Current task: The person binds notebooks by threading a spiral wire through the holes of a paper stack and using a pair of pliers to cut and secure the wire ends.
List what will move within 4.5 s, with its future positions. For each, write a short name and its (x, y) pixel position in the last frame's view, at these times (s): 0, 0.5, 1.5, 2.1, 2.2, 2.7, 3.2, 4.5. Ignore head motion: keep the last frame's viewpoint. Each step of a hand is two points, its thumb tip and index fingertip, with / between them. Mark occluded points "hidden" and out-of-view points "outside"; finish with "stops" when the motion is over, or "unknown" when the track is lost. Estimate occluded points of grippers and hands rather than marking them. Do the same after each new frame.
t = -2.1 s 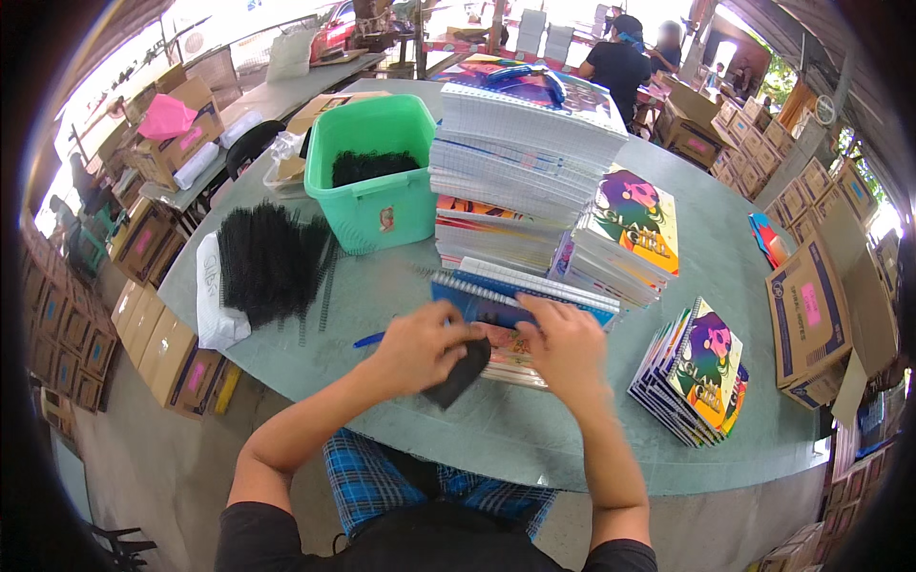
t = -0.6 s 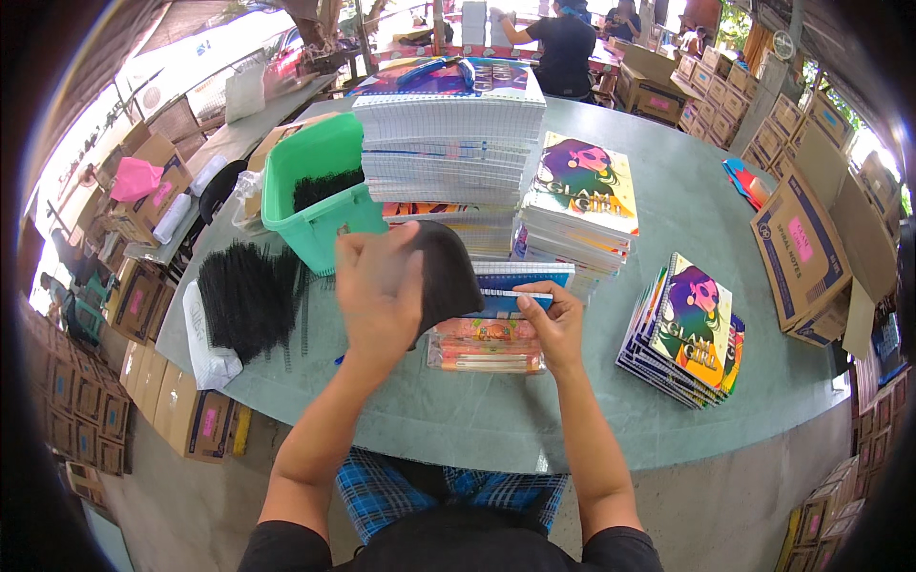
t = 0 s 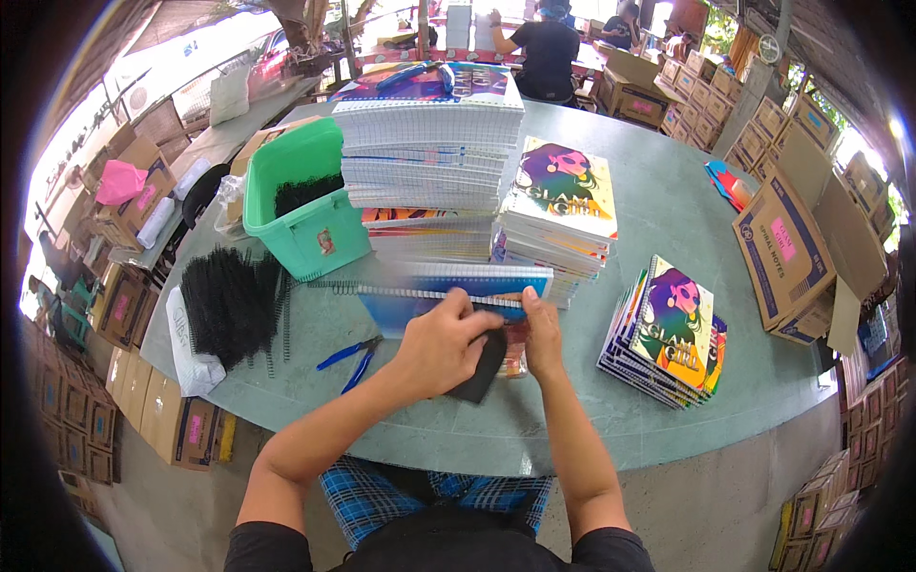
black rubber pad: (479, 368) (472, 395) stops
blue-handled pliers: (353, 359) (353, 359) (357, 358) (342, 326) (338, 322) (334, 339) (320, 328) (321, 313)
Glam Girl notebook with blue back: (429, 310) (433, 309) (447, 310) (437, 307) (438, 305) (445, 303) (443, 301) (689, 328)
black spiral coil: (401, 292) (419, 293) (429, 287) (418, 288) (416, 287) (447, 290) (445, 290) (680, 378)
left hand: (479, 342)/(495, 323) (499, 346)/(511, 319) (364, 378)/(357, 355) (365, 338)/(365, 325) (362, 335)/(356, 322) (361, 338)/(371, 343) (351, 340)/(350, 335) (335, 323)/(327, 303)
right hand: (530, 287)/(497, 303) (500, 308)/(499, 293) (382, 304)/(375, 282) (384, 298)/(359, 289) (379, 299)/(362, 287) (381, 297)/(384, 280) (379, 299)/(382, 287) (735, 345)/(728, 330)

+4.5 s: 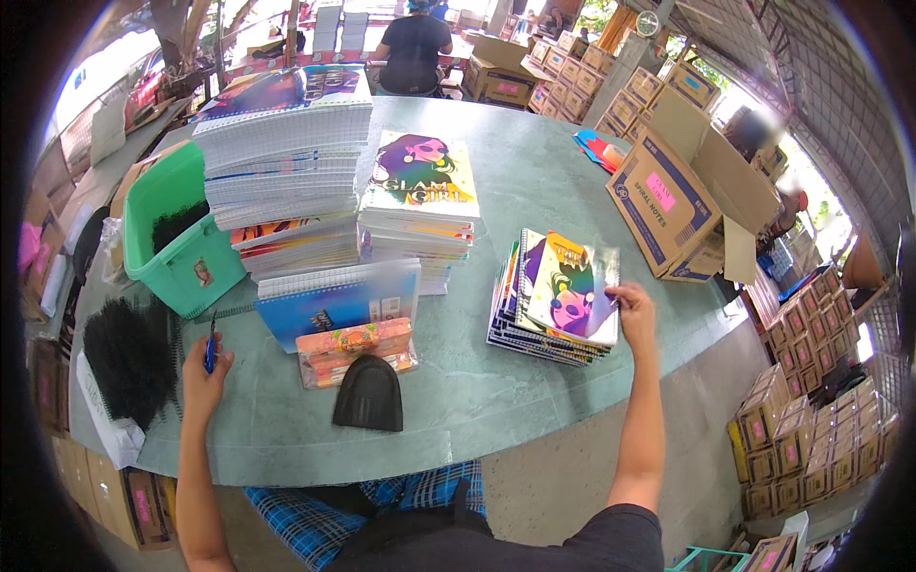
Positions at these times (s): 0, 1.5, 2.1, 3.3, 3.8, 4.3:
blue-handled pliers: (210, 347) (233, 390) stops
Glam Girl notebook with blue back: (339, 305) (339, 305) (292, 322) (328, 315) (349, 310) (350, 309)
black spiral coil: hidden (217, 323) (214, 301) (265, 326) (257, 324) (245, 331)
left hand: (227, 356)/(215, 337) (255, 327)/(253, 313) (213, 313)/(208, 296) (267, 331)/(267, 336) (251, 322)/(257, 331) (239, 337)/(233, 324)
right hand: (625, 298)/(614, 285) (478, 238)/(483, 215) (291, 307)/(285, 265) (281, 326)/(283, 314) (277, 330)/(271, 316) (267, 322)/(280, 312)

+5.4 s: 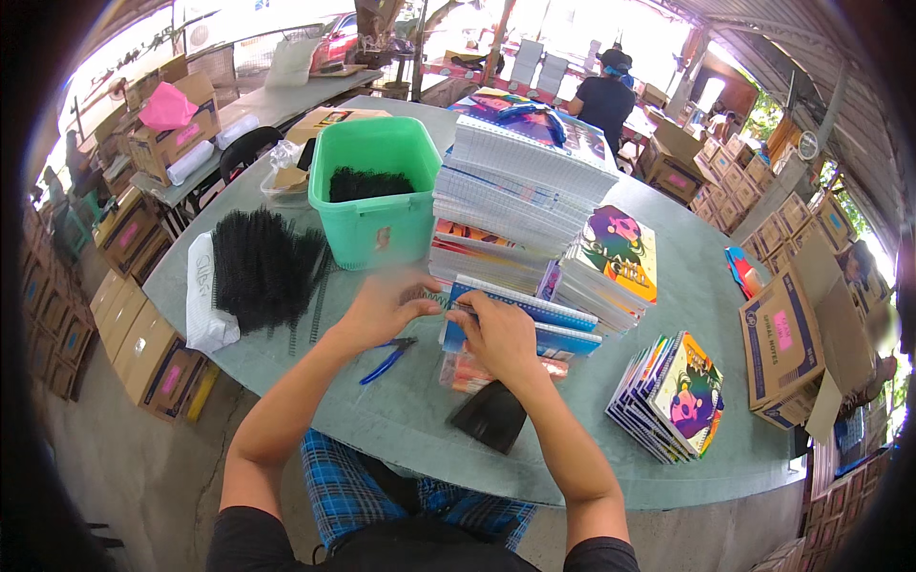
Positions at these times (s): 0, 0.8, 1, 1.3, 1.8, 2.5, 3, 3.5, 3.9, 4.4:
black rubber pad: (490, 416) (490, 416) (501, 417) (428, 299) (444, 314) (478, 371) (487, 381) (501, 375) (538, 341) (497, 434)
Glam Girl notebook with blue back: (537, 333) (538, 335) (535, 335) (501, 327) (490, 325) (514, 335) (501, 332) (509, 326) (497, 335) (494, 334)
black spiral coil: (429, 297) (425, 307) (418, 308) (426, 307) (439, 304) (458, 301) (474, 305) (503, 308) (459, 302) (496, 322)
left hand: (436, 300)/(433, 294) (458, 317)/(448, 307) (497, 413)/(502, 384) (457, 343)/(466, 312) (428, 305)/(438, 280) (479, 343)/(490, 321) (490, 359)/(504, 344) (505, 351)/(522, 336) (531, 322)/(538, 302) (510, 409)/(524, 390)
right hand: (453, 318)/(466, 307) (471, 318)/(474, 297) (462, 317)/(464, 297) (523, 326)/(526, 321) (509, 333)/(509, 328) (551, 346)/(551, 339) (541, 346)/(541, 337) (570, 333)/(548, 328) (583, 332)/(550, 336) (544, 348)/(542, 331)

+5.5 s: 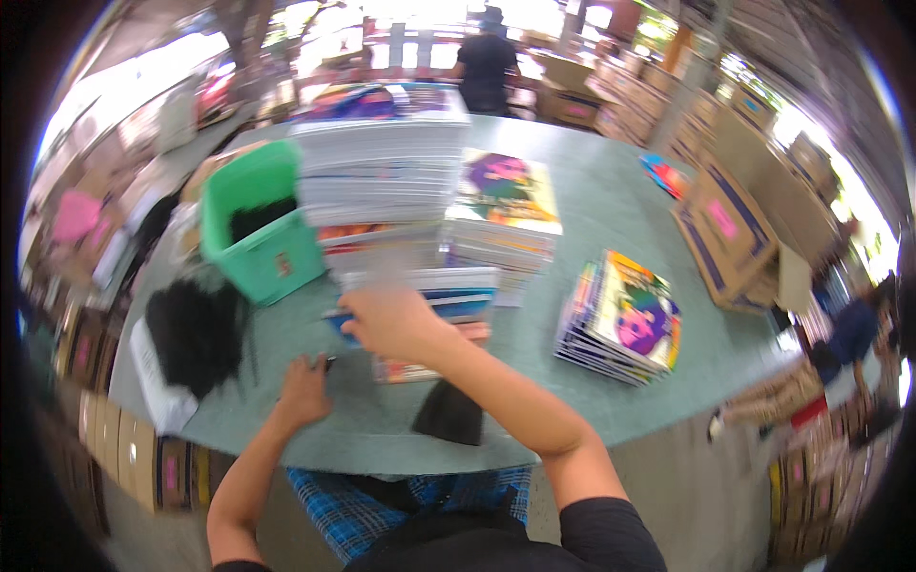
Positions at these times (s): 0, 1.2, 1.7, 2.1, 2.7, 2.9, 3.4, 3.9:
blue-handled pliers: (323, 366) (309, 341) (184, 218) (260, 293) (320, 375) stops
Glam Girl notebook with blue back: (415, 320) (405, 311) (390, 339) (666, 203) (641, 304) (631, 305) stops
Glam Girl notebook with blue back: (437, 290) (437, 290) (437, 290) (437, 290) (437, 290) (437, 290) (437, 290) (422, 311)
black spiral coil: (401, 309) (399, 295) (376, 340) (654, 216) (600, 287) stops
left hand: (323, 392)/(319, 356) (326, 349)/(325, 351) (209, 204)/(196, 211) (276, 294)/(262, 280) (311, 359)/(296, 343) (249, 336)/(240, 340) (239, 338)/(233, 324) (218, 318)/(214, 295)
right hand: (352, 326)/(356, 309) (345, 308)/(347, 295) (384, 344)/(375, 332) (654, 256)/(664, 250) (600, 305)/(606, 289) (593, 305)/(599, 289) (464, 295)/(463, 275) (370, 308)/(364, 290)

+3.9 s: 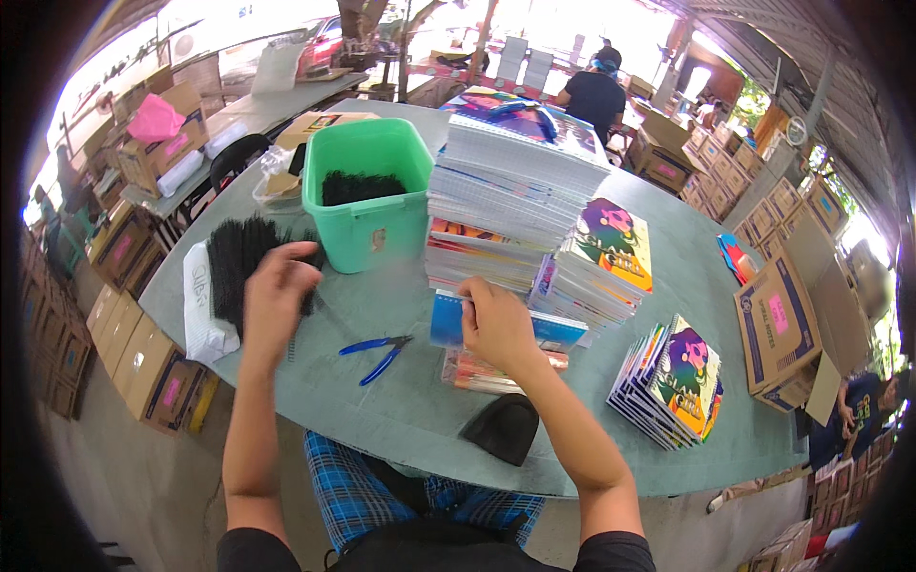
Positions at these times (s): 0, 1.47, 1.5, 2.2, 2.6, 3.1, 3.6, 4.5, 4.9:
black rubber pad: (502, 428) (502, 428) (502, 428) (491, 393) (429, 324) (444, 332) (415, 426) (438, 426) (445, 392)
Glam Girl notebook with blue back: (515, 327) (522, 324) (523, 324) (497, 325) (479, 328) (534, 337) (499, 326) (499, 326) (485, 321)
black spiral coil: (321, 300) (393, 301) (393, 300) (355, 327) (324, 333) (349, 313) (373, 295) (373, 295) (403, 289)
left hand: (308, 271)/(310, 246) (398, 314)/(401, 296) (393, 314)/(396, 296) (477, 387)/(482, 354) (423, 331)/(430, 310) (425, 313)/(413, 288) (411, 408)/(416, 388) (438, 409)/(440, 391) (449, 370)/(464, 355)
right hand: (464, 310)/(464, 291) (430, 298)/(438, 291) (429, 298)/(438, 291) (495, 324)/(499, 311) (486, 327)/(482, 317) (489, 339)/(493, 323) (759, 474)/(783, 470) (583, 322)/(586, 302) (504, 328)/(507, 315)

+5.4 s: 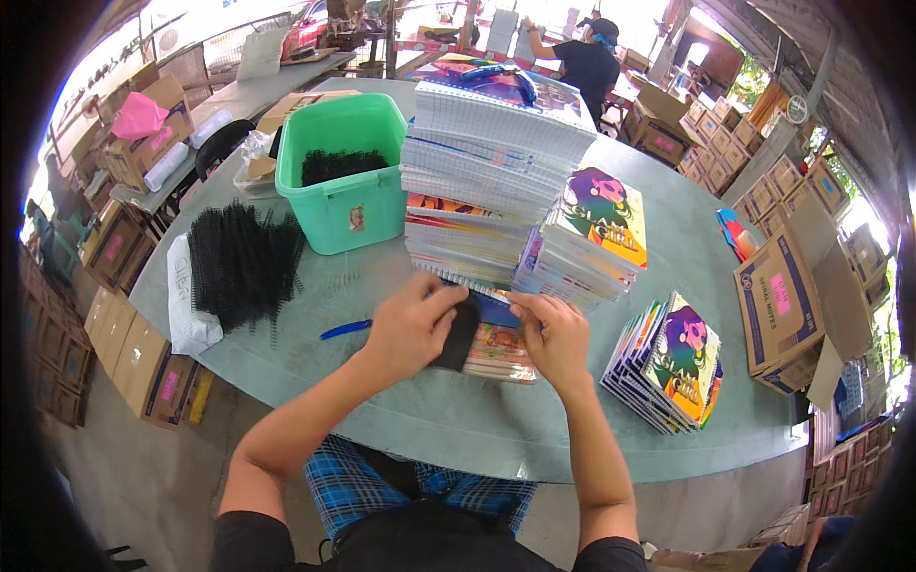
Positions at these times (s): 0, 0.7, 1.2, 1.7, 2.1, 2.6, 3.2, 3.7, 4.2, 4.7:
black rubber pad: (455, 332) (470, 291) (511, 299) (552, 300) (519, 425) (492, 429) stops
Glam Girl notebook with blue back: (487, 307) (510, 320) (534, 317) (478, 309) (478, 338) (491, 318) (490, 309) stops
black spiral coil: (415, 272) (352, 282) (383, 267) (422, 277) (462, 356) (465, 302) (465, 290) stops
left hand: (439, 299)/(451, 277) (479, 315)/(493, 294) (484, 282)/(490, 257) (530, 269)/(538, 243) (515, 411)/(524, 391) (514, 331)/(519, 297) (529, 316)/(522, 304) (515, 320)/(510, 301) (533, 315)/(520, 299) (531, 317)/(535, 304)
right hand: (516, 312)/(513, 305) (548, 326)/(552, 312) (551, 319)/(549, 308) (578, 312)/(546, 307) (557, 340)/(531, 323) (534, 324)/(533, 309) (537, 322)/(539, 307) (546, 312)/(546, 298) (548, 314)/(551, 299) (560, 315)/(552, 308)

